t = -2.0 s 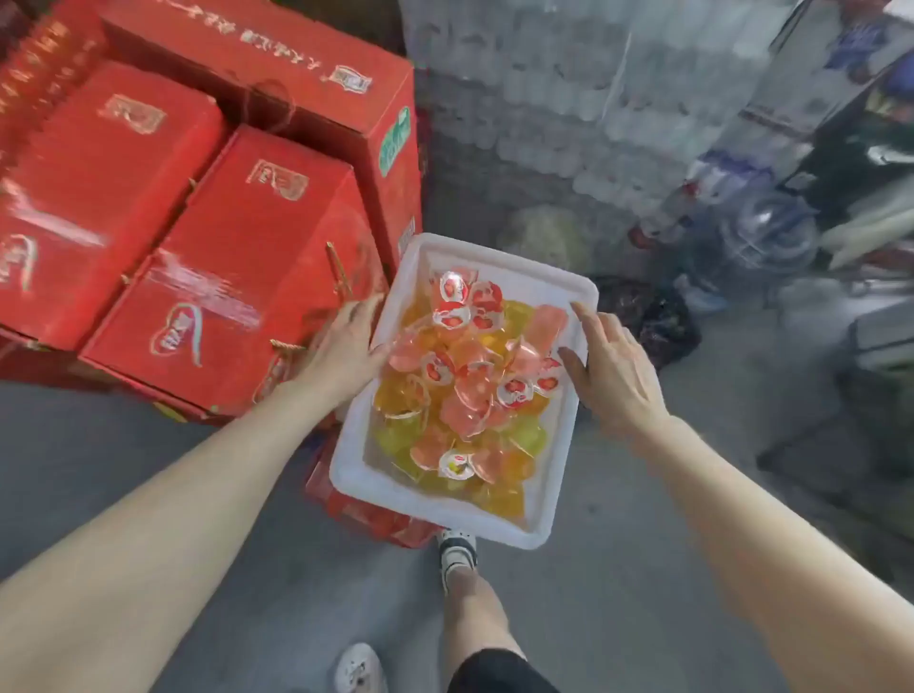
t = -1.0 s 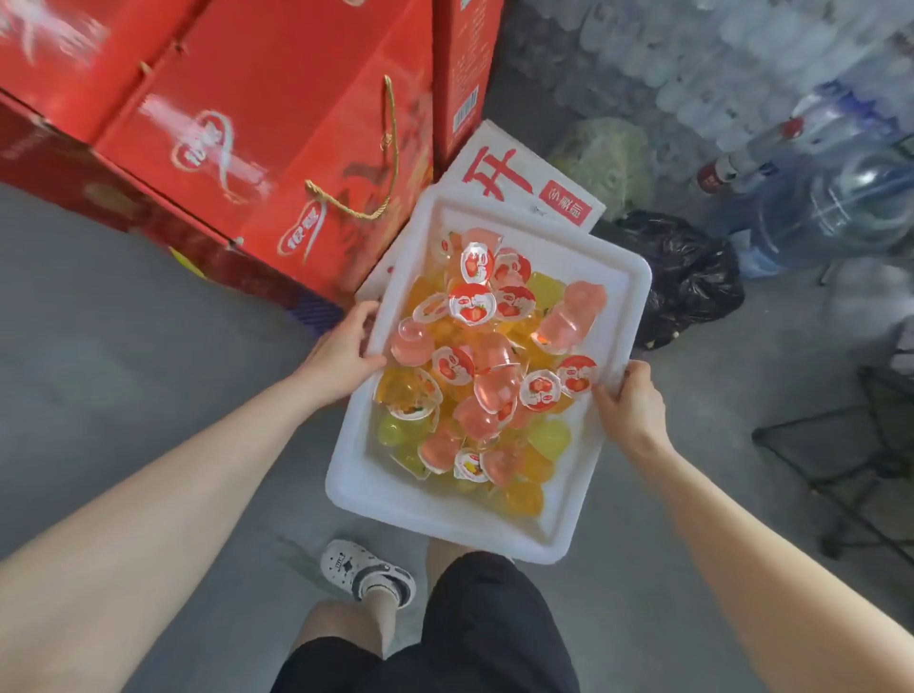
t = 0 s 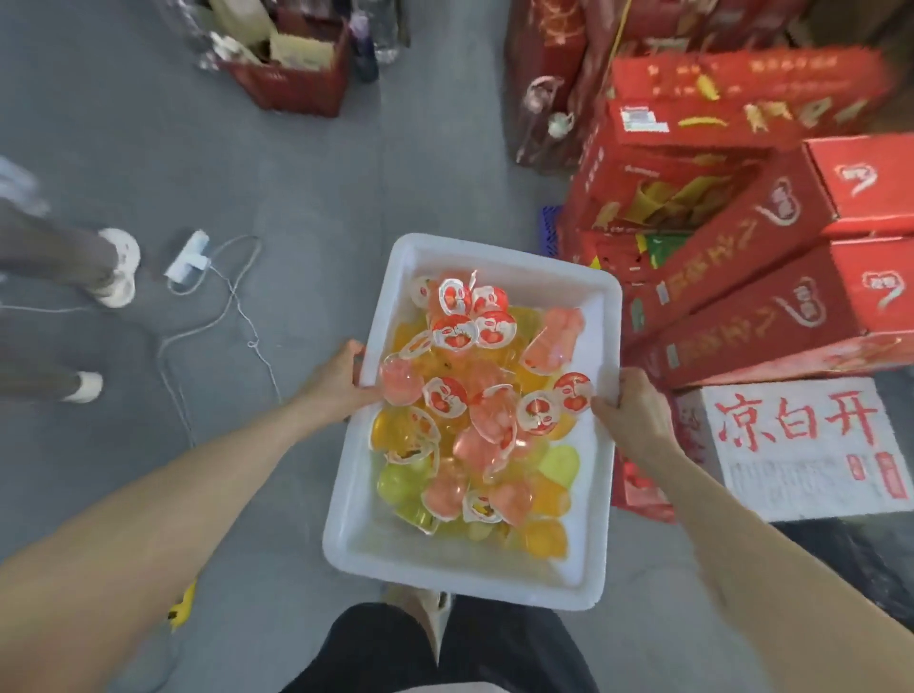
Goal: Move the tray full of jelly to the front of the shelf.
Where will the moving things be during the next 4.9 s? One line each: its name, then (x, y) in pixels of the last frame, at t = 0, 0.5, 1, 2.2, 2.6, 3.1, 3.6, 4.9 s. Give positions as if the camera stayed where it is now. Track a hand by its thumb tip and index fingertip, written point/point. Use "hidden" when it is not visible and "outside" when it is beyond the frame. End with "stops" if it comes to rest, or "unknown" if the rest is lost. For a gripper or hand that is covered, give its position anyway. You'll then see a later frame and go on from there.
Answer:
white plastic tray of jelly cups: (477, 419) (380, 217) (238, 47) outside outside outside outside outside
pink jelly cup: (400, 380) (301, 218) (156, 43) outside outside outside outside outside
pink jelly cup: (558, 330) (404, 101) outside outside outside outside outside outside
left hand: (392, 389)/(371, 362) (288, 226)/(262, 214) (138, 39)/(121, 33) outside outside outside outside outside
right hand: (594, 397)/(614, 387) (459, 155)/(476, 142) outside outside outside outside outside outside

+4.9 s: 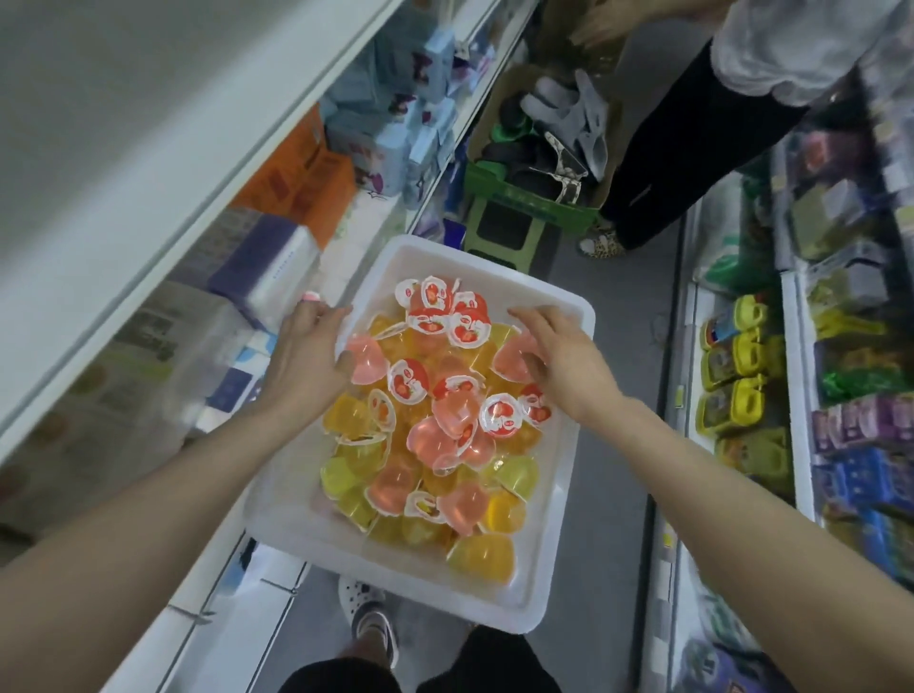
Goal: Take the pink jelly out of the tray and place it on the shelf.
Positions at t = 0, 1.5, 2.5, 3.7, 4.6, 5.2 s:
pink jelly cup: (364, 359) (309, 526) hidden hidden hidden hidden
pink jelly cup: (516, 357) (452, 351) hidden hidden hidden hidden
left hand: (348, 352)/(345, 309) (355, 517)/(292, 487) unknown
right hand: (529, 354)/(517, 310) (437, 373)/(417, 325) unknown

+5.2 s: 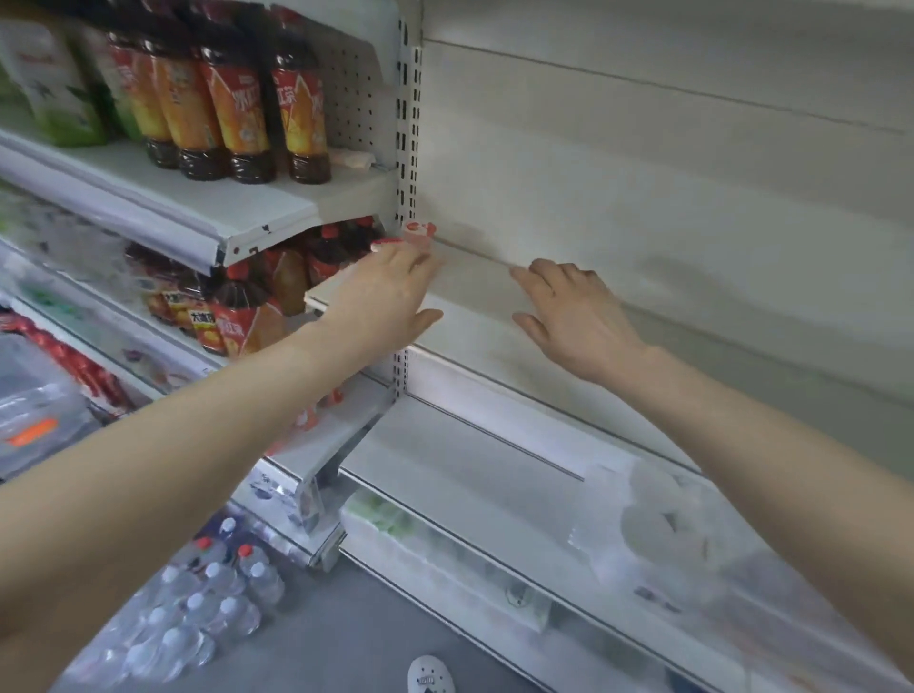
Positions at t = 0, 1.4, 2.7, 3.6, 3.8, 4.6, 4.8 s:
pink jelly cup: hidden outside outside outside outside (394, 380) (375, 309)
pink jelly cup: hidden outside outside outside outside (527, 358) (499, 294)
left hand: (434, 317)/(431, 259) outside outside outside outside/(855, 677) (405, 397)/(392, 345) (389, 322)/(371, 281)
right hand: (520, 316)/(524, 277) outside outside outside outside (510, 365)/(530, 344) (488, 315)/(502, 287)

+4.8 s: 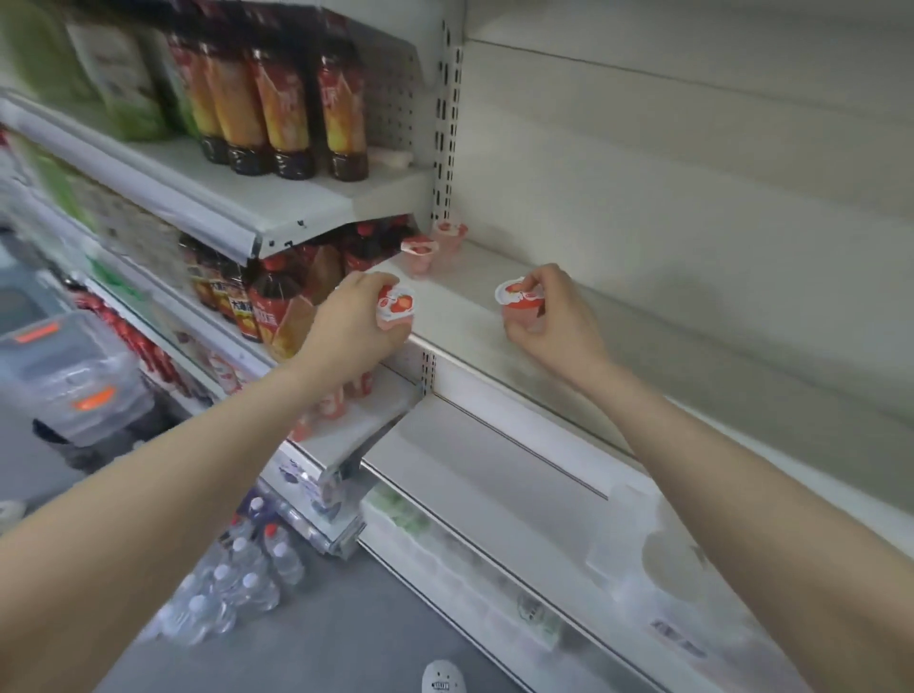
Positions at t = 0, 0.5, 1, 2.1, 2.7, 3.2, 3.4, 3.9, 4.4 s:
pink jelly cup: (394, 307) (393, 268) (394, 265) (386, 263) stops
pink jelly cup: (520, 300) (499, 270) (485, 252) stops
left hand: (408, 322)/(394, 280) (406, 277)/(389, 249) (405, 274)/(390, 247) (510, 365)/(512, 315) outside outside outside unknown
right hand: (509, 320)/(526, 293) (491, 279)/(501, 254) (476, 260)/(487, 243) (609, 377)/(621, 328) outside unknown

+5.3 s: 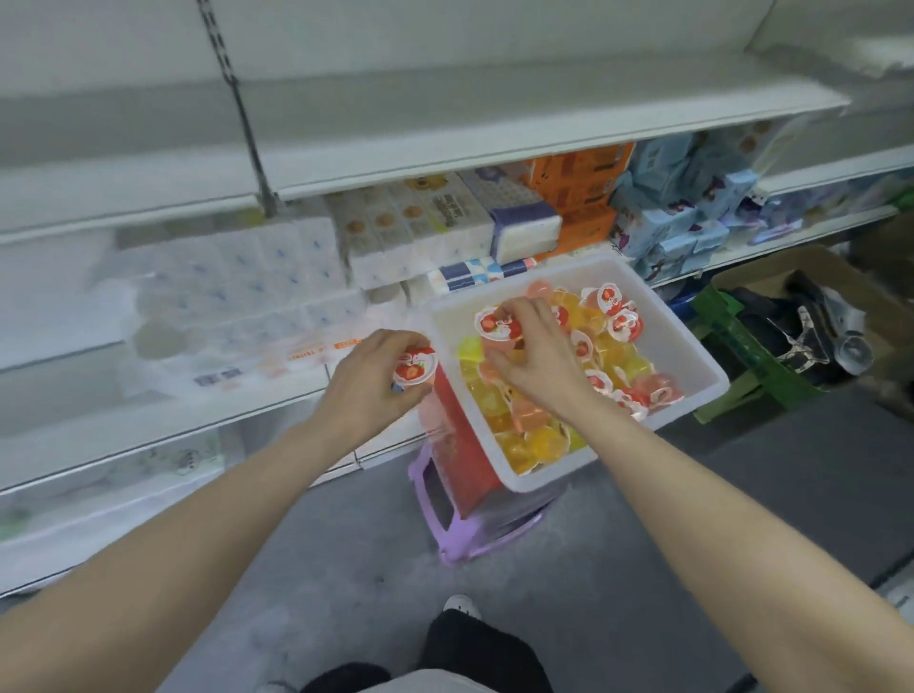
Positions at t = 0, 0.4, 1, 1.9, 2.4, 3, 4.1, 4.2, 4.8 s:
pink jelly cup: (414, 367) (90, 408) outside outside outside outside outside stops
pink jelly cup: (497, 326) (213, 333) outside outside outside outside stops
left hand: (427, 387)/(425, 349) (112, 429)/(95, 385) outside outside outside outside outside outside (460, 348)/(461, 306)
right hand: (492, 351)/(498, 316) (207, 359)/(210, 325) outside outside outside outside outside (86, 336)/(113, 280) (556, 395)/(550, 350)

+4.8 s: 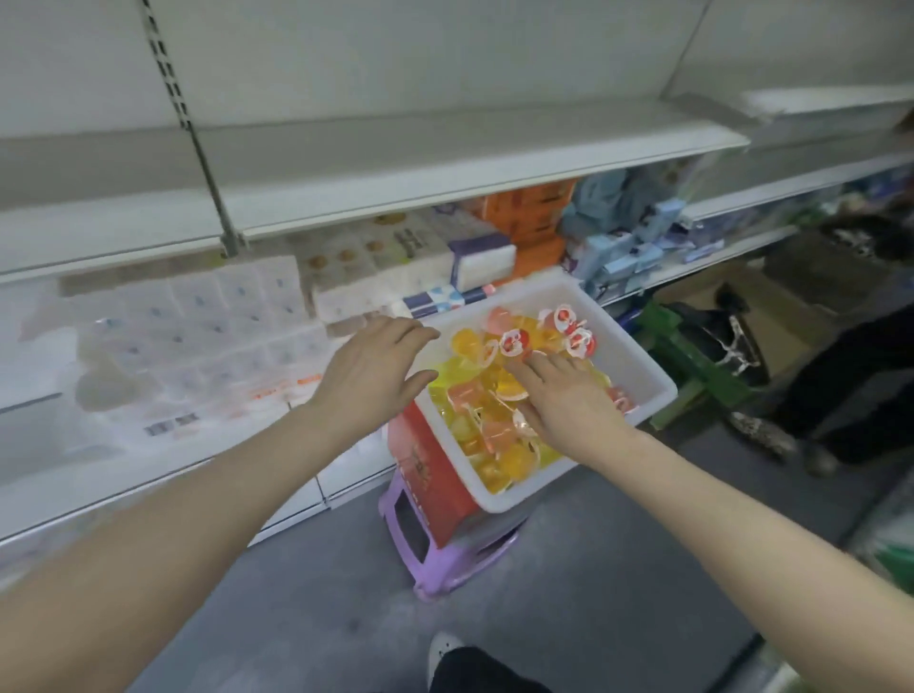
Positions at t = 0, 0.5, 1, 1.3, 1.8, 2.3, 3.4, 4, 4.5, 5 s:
pink jelly cup: hidden (544, 365) (544, 365) (545, 373) (482, 363) (235, 405) outside outside outside outside
pink jelly cup: hidden (555, 401) (601, 376) (599, 374) (552, 348) (334, 361) outside outside outside outside
left hand: (432, 375)/(430, 335) (506, 391)/(505, 361) (548, 381)/(555, 344) (554, 377)/(550, 346) (485, 381)/(488, 340) (235, 432)/(241, 369) outside outside outside outside
right hand: (526, 414)/(517, 371) (556, 417)/(552, 379) (588, 379)/(596, 358) (585, 374)/(594, 353) (543, 361)/(550, 327) (326, 380)/(332, 345) outside outside outside outside

